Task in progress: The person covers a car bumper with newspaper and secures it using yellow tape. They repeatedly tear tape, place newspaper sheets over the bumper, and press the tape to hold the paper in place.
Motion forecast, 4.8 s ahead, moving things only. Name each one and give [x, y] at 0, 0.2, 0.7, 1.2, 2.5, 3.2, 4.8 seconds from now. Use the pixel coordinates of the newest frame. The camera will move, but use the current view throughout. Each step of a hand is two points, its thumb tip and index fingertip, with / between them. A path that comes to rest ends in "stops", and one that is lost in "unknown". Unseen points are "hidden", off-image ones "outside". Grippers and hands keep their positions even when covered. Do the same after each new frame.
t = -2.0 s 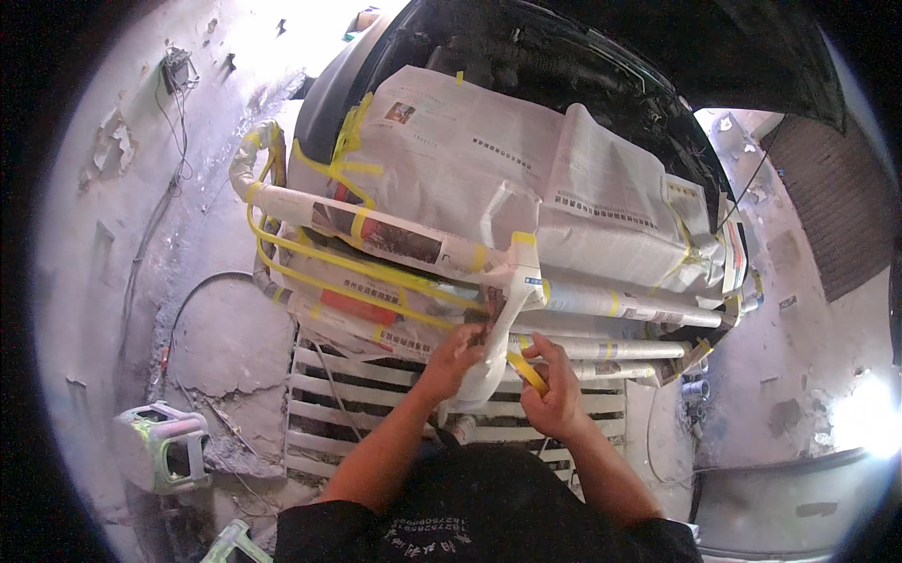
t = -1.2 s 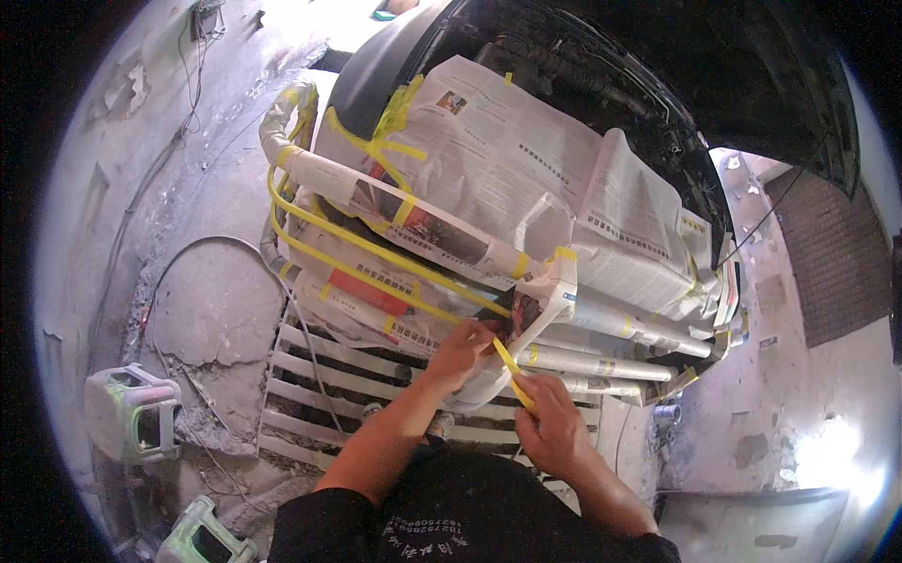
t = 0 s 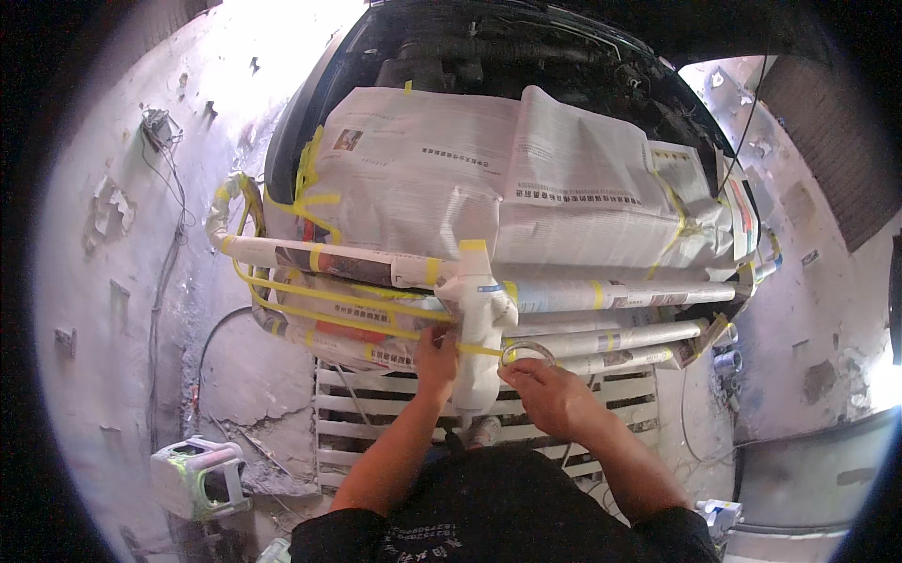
roll of yellow masking tape: [527, 360] [525, 360] [528, 331] [477, 332] [498, 332] [468, 343] [485, 397]
left hand: [449, 335]/[454, 328] [448, 342]/[453, 334] [475, 341]/[443, 325] [449, 332]/[419, 323] [438, 335]/[409, 323] [442, 335]/[417, 323] [461, 396]/[444, 370]
right hand: [528, 392]/[508, 375] [526, 394]/[504, 373] [514, 349]/[512, 327] [471, 338]/[476, 337] [495, 353]/[479, 330] [476, 368]/[457, 323] [483, 407]/[482, 375]

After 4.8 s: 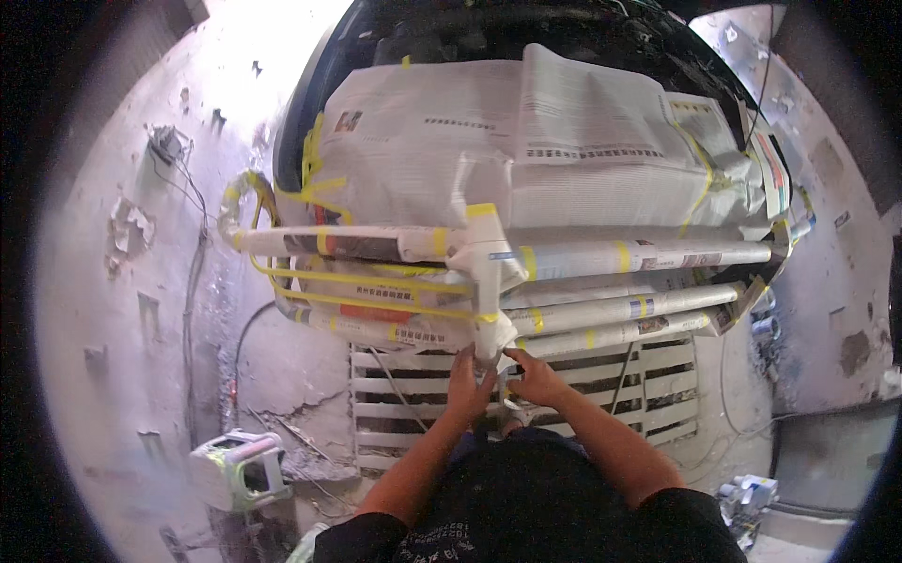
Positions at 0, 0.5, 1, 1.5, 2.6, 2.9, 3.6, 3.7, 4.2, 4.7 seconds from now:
roll of yellow masking tape: [513, 372] [530, 408] [505, 408] [502, 411] [512, 399] [511, 394] [527, 372] [530, 368] [558, 347] hidden
left hand: [489, 372]/[470, 346] [480, 390]/[471, 368] [492, 414]/[494, 403] [494, 408]/[493, 410] [491, 348]/[494, 349] [497, 348]/[499, 347] [487, 371]/[489, 358] [487, 371]/[490, 360] [469, 385]/[466, 373] [499, 389]/[501, 364]
right hand: [511, 382]/[510, 348] [525, 394]/[531, 374] [503, 416]/[510, 383] [498, 421]/[502, 396] [513, 402]/[509, 386] [511, 400]/[507, 385] [518, 391]/[514, 377] [521, 390]/[515, 373] [548, 366]/[538, 343] [506, 331]/[506, 315]

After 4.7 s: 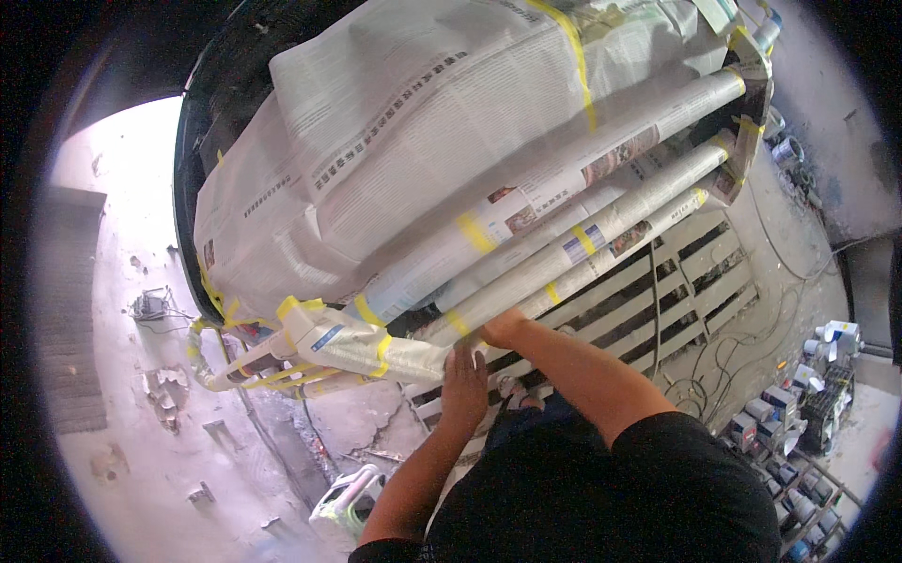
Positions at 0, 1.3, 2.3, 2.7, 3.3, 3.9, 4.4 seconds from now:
roll of yellow masking tape: hidden hidden [579, 352] [601, 370] [600, 404] [611, 401] [501, 417]
left hand: [485, 382]/[476, 356] [465, 373]/[455, 359] [514, 373]/[503, 353] [441, 382]/[429, 378] [395, 373]/[361, 353] [357, 366]/[322, 348] [403, 417]/[394, 392]
right hand: [469, 320]/[461, 303] [449, 331]/[441, 317] [580, 372]/[566, 360] [592, 376]/[594, 364] [589, 409]/[595, 395] [598, 407]/[601, 392] [506, 436]/[500, 392]

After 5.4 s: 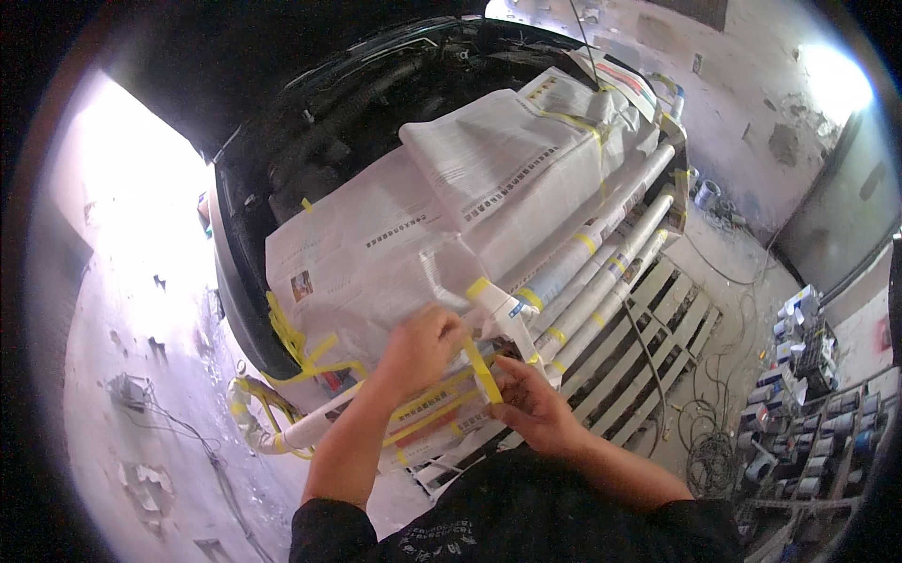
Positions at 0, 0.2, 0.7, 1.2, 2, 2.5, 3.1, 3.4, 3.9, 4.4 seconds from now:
roll of yellow masking tape: [489, 388] [489, 388] [488, 393] [487, 375] [495, 357] [506, 374] [527, 413] [551, 409] [599, 391] [638, 382]
left hand: [458, 333]/[451, 328] [454, 308]/[448, 302] [462, 304]/[458, 297] [468, 327]/[463, 311] [462, 345]/[454, 318] [461, 345]/[454, 317] [467, 343]/[452, 319] [462, 339]/[449, 319] [452, 343]/[439, 320] [520, 345]/[520, 311]
right hand: [494, 413]/[495, 361] [487, 405]/[488, 362] [484, 406]/[484, 366] [479, 390]/[482, 357] [478, 390]/[480, 343] [473, 414]/[463, 377] [517, 437]/[497, 415] [540, 434]/[520, 411] [593, 414]/[581, 387] [631, 399]/[625, 378]

